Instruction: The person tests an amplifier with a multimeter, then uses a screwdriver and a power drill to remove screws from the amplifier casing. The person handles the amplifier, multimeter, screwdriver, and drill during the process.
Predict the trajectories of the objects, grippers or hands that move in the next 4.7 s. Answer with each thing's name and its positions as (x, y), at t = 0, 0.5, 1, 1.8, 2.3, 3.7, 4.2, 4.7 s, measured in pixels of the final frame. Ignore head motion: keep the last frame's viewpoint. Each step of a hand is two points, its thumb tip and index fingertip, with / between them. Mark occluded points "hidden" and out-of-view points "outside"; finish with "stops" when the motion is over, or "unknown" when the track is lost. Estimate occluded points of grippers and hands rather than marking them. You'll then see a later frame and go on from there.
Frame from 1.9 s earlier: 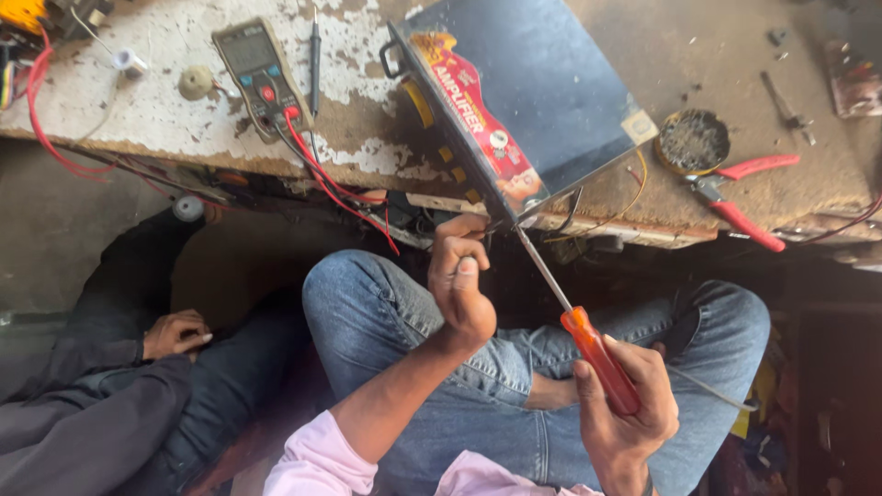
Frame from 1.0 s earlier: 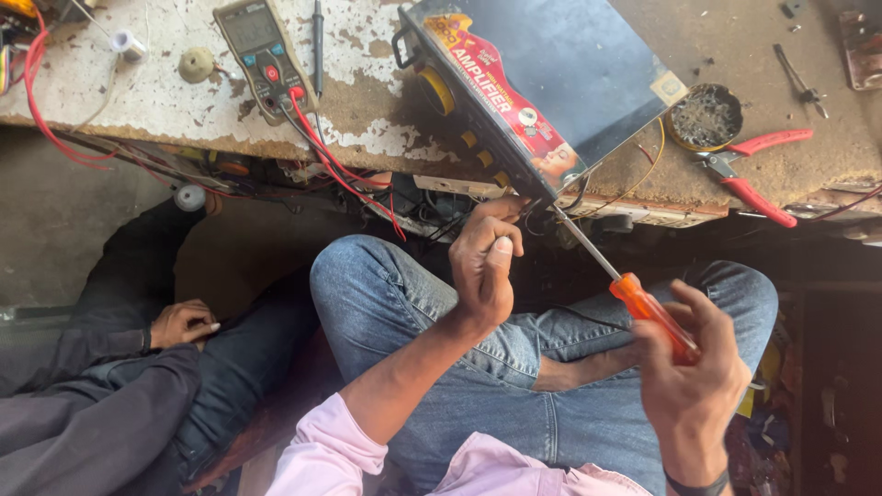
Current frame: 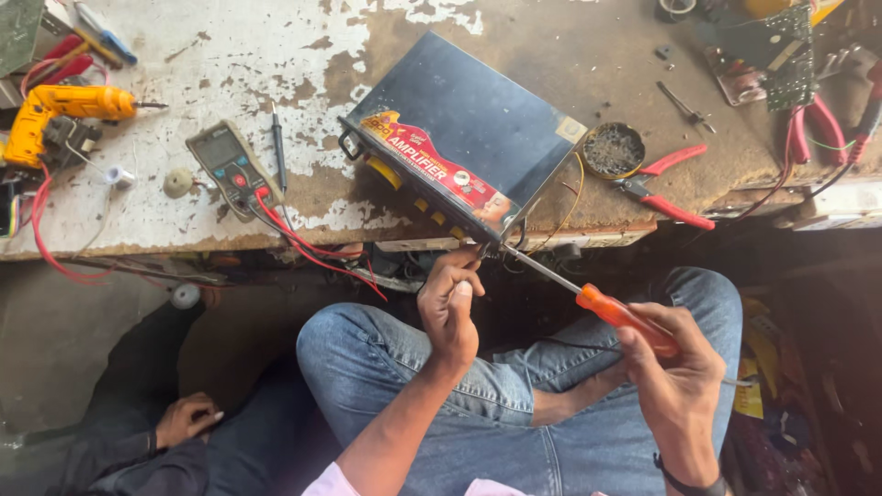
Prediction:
orange-handled screwdriver: (591, 298) (585, 299) (588, 299) (588, 304) (569, 275) (645, 99) (682, 235) (645, 176)
left hand: (465, 279)/(480, 286) (464, 280)/(480, 288) (465, 277)/(481, 288) (459, 276)/(477, 286) (451, 271)/(468, 278) (565, 98)/(558, 88) (561, 74)/(548, 59) (371, 116)/(354, 105)
right hand: (631, 322)/(631, 304) (625, 326)/(622, 309) (620, 322)/(622, 307) (597, 334)/(616, 304) (543, 273)/(541, 272) (629, 112)/(640, 102) (659, 225)/(659, 205) (628, 187)/(625, 159)

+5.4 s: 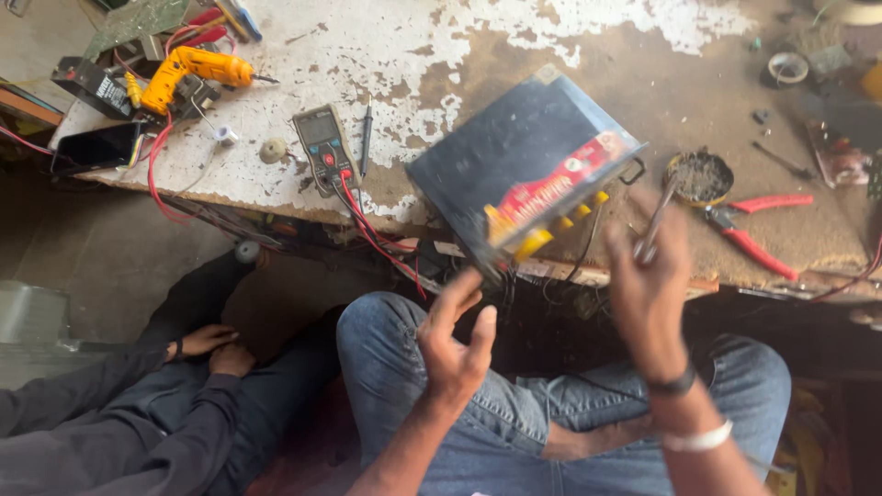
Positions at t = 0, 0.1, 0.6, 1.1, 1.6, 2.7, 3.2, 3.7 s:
dark amplifier box with red label: (524, 168) (535, 173) (522, 146) (545, 153) (543, 167) (546, 177) (523, 162) (523, 162)
orange-handled screwdriver: (648, 245) (618, 281) (645, 204) (566, 352) (538, 325) (539, 320) (544, 324) (560, 317)
left hand: (485, 301)/(468, 266) (455, 267)/(434, 234) (494, 248)/(447, 199) (525, 257)/(514, 195) (533, 266)/(519, 204) (533, 267)/(522, 205) (537, 254)/(533, 227) (537, 260)/(537, 253)
right hand: (605, 228)/(629, 192) (578, 259)/(603, 222) (618, 196)/(634, 192) (574, 368)/(570, 318) (565, 350)/(559, 305) (573, 345)/(558, 311) (580, 308)/(561, 314) (581, 287)/(569, 301)

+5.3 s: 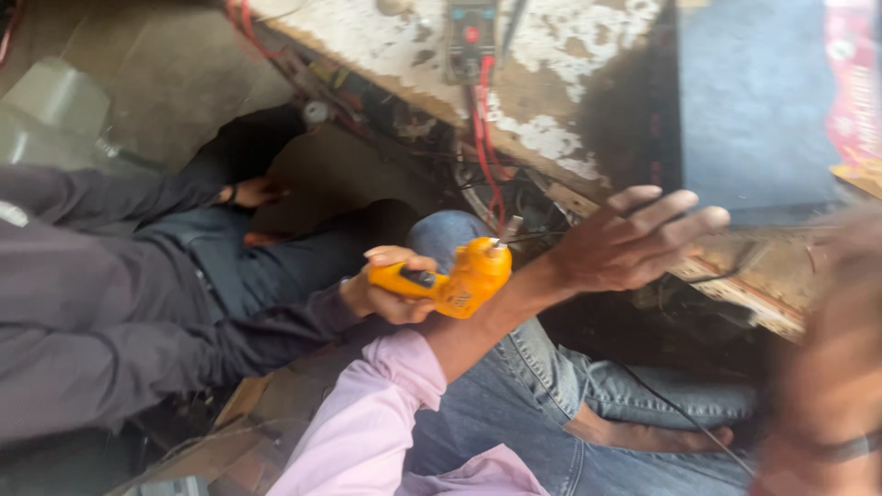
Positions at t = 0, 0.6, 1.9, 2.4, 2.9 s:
yellow cordless drill: (462, 280) (510, 292) (748, 377) (708, 371) (705, 374)
left hand: (671, 255)/(696, 224) (490, 321)/(506, 254) (717, 249)/(765, 195) (710, 242)/(751, 203) (716, 247)/(758, 206)
right hand: (679, 262)/(743, 183) (496, 325)/(519, 272) (714, 413)/(777, 373) (677, 402)/(738, 372) (671, 402)/(737, 374)

